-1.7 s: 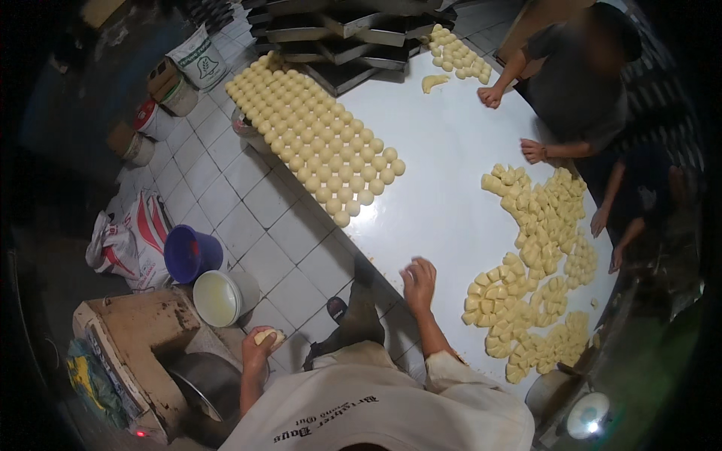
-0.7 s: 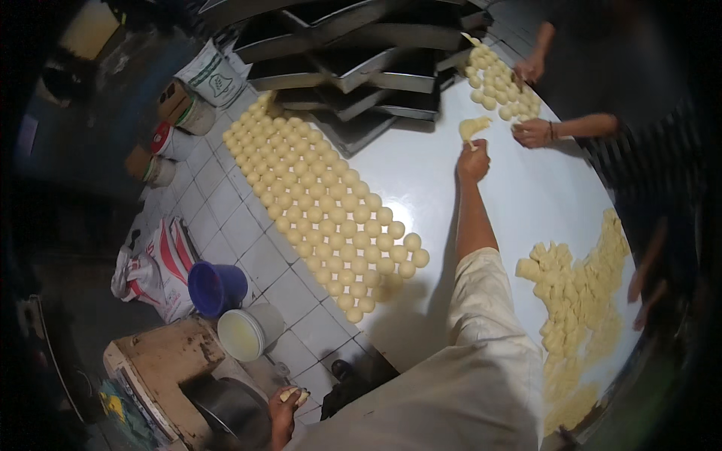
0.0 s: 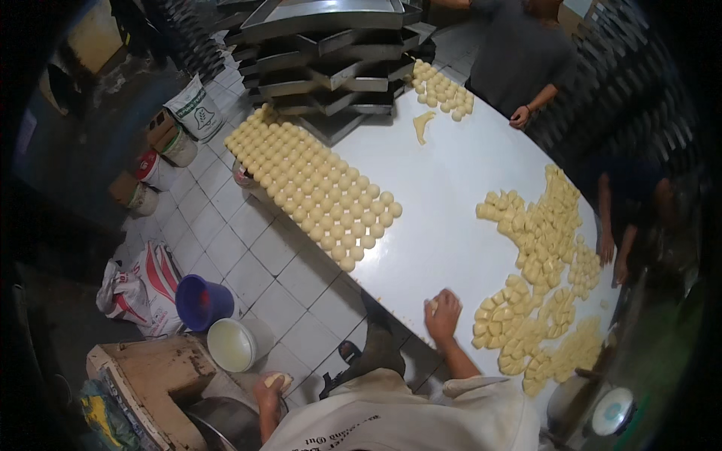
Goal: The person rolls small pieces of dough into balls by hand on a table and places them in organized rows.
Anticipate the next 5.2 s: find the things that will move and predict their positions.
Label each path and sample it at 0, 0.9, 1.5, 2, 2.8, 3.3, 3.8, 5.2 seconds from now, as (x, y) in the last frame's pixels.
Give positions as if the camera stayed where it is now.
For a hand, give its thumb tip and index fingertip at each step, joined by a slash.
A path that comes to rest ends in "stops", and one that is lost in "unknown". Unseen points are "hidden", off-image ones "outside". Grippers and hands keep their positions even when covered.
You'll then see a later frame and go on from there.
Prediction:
small round dough ball: (435, 306) (468, 257) (456, 279) (453, 280) (360, 272) stops
small lump of dough: (278, 381) (302, 400) (318, 393) (326, 392) (320, 406) (325, 359) (268, 358) (306, 330)
small round dough ball: hidden hidden hidden hidden hidden hidden (421, 311) (434, 301)
left hand: (282, 378)/(279, 374) (307, 398)/(304, 396) (323, 388)/(319, 385) (330, 389)/(327, 387) (326, 403)/(321, 399) (332, 366)/(319, 344) (265, 359)/(264, 352) (291, 334)/(303, 328)
right hand: (428, 296)/(436, 292) (451, 258)/(454, 262) (444, 273)/(449, 272) (448, 286)/(449, 277) (364, 277)/(361, 269) (335, 364)/(328, 348) (417, 312)/(418, 302) (420, 308)/(425, 299)

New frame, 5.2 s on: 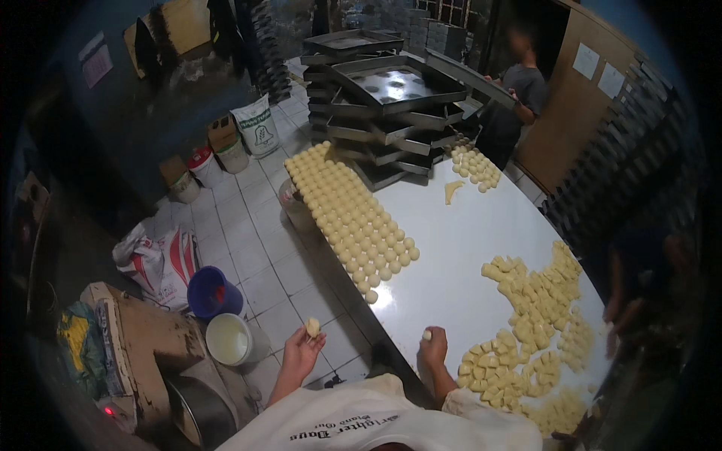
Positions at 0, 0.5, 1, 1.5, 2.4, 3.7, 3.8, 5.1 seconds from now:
small lump of dough: (312, 327) (320, 336) (294, 366) (318, 357) (316, 380) (311, 385) (311, 384) hidden
small round dough ball: (428, 335) (317, 351) (329, 352) (342, 353) (435, 311) (449, 288) (440, 290) (382, 292)
left hand: (298, 326)/(310, 325) (303, 332)/(320, 331) (280, 349)/(303, 354) (319, 346)/(334, 354) (313, 369)/(315, 380) (311, 375)/(316, 379) (312, 374)/(318, 377) (357, 333)/(358, 324)
right hand: (414, 339)/(421, 332) (324, 345)/(326, 329) (327, 350)/(324, 345) (326, 348)/(336, 349) (428, 310)/(432, 310) (432, 294)/(435, 294) (428, 289)/(432, 288) (385, 292)/(384, 289)

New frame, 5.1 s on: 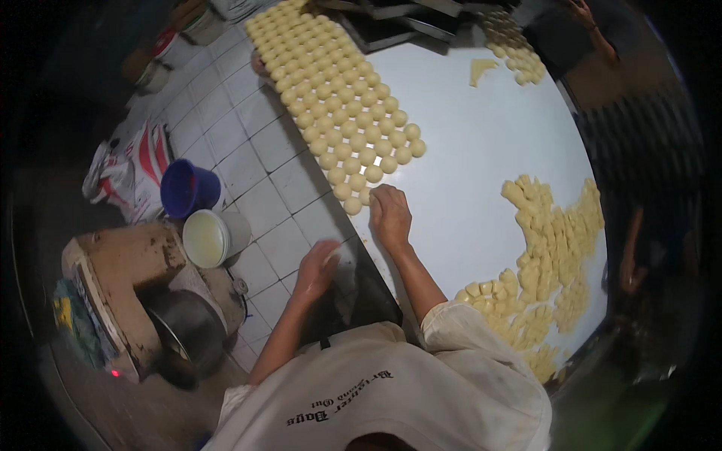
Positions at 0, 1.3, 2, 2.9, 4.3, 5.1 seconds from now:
strip of stuck-together dough pieces: (483, 295) (479, 299) (475, 317) (457, 294) (463, 241) (465, 246)
left hand: (333, 259)/(334, 245) (465, 290)/(487, 270) (461, 316)/(474, 306) (453, 282)/(461, 275) (459, 265)/(446, 249) (465, 285)/(460, 290)
right hand: (372, 201)/(371, 195) (477, 307)/(498, 286) (473, 325)/(484, 316) (468, 298)/(472, 285) (484, 295)/(492, 279) (478, 298)/(485, 291)

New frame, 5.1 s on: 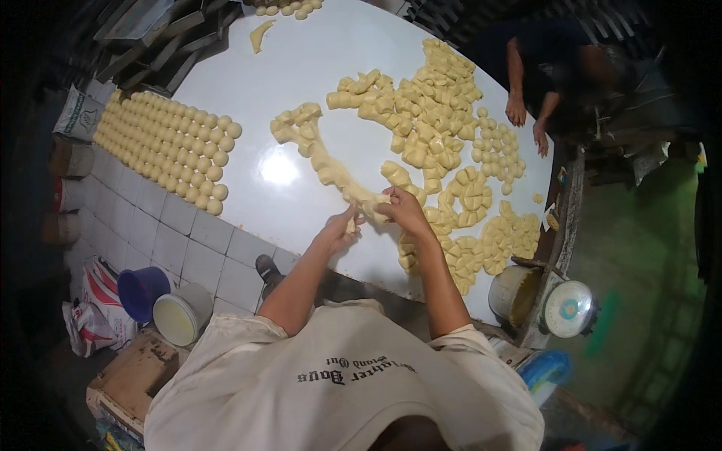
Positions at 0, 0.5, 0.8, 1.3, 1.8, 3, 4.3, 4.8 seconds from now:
strip of stuck-together dough pieces: (333, 173) (322, 185) (300, 206) (305, 216) (300, 205) stops
small round dough ball: hidden hidden hidden (377, 262) (363, 207) (345, 233) (214, 174) (222, 180)
left hand: (357, 204)/(360, 213) (325, 213)/(319, 203) (292, 243)/(286, 238) (298, 241)/(293, 238) (262, 261)/(256, 253) (251, 356)/(251, 354) (196, 321)/(197, 319) (261, 244)/(260, 239)
right hand: (375, 207)/(381, 197) (358, 214)/(361, 205) (329, 255)/(330, 247) (391, 259)/(396, 255) (345, 203)/(353, 201) (334, 237)/(337, 235) (228, 179)/(231, 169) (328, 221)/(337, 221)

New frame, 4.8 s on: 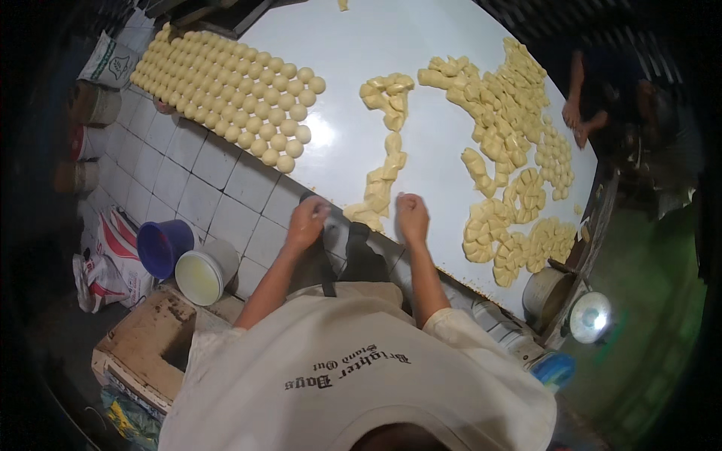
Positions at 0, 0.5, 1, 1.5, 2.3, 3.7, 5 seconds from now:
strip of stuck-together dough pieces: (381, 184) (387, 188) (393, 191) (371, 192) (414, 198) (381, 161) (381, 161)
small round dough ball: hidden hidden hidden hidden (424, 235) (427, 210) (429, 206)
left hand: (326, 210)/(324, 205) (372, 193)/(358, 185) (362, 177)/(392, 189) (340, 191)/(333, 188) (335, 194)/(323, 174) (286, 321)/(281, 311) (287, 307)/(286, 302)
right hand: (398, 196)/(404, 197) (391, 199)/(396, 198) (400, 183)/(385, 176) (392, 208)/(389, 200) (423, 223)/(427, 218) (409, 212)/(414, 213) (417, 203)/(422, 202)

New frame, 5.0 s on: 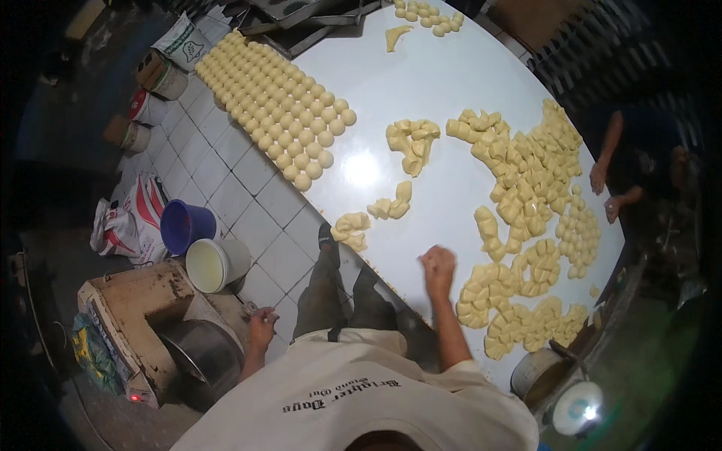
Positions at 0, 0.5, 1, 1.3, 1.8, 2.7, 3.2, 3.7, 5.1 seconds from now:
small round dough ball: (437, 260) (445, 221) (420, 256) (407, 270) (425, 270) (417, 242) (359, 164) (337, 149) (337, 149)
left hand: (273, 315)/(275, 310) (271, 297)/(272, 292) (374, 252)/(374, 264) (401, 248)/(405, 270) (310, 246)/(316, 263) (277, 212)/(274, 216) (258, 201)/(255, 205) (261, 205)/(258, 207) (278, 288)/(268, 282)
right hand: (425, 255)/(430, 255) (432, 216)/(437, 214) (410, 271)/(425, 250) (386, 284)/(414, 251) (411, 263)/(428, 259) (414, 235)/(418, 236) (349, 168)/(365, 157) (382, 169)/(386, 164) (428, 232)/(431, 235)

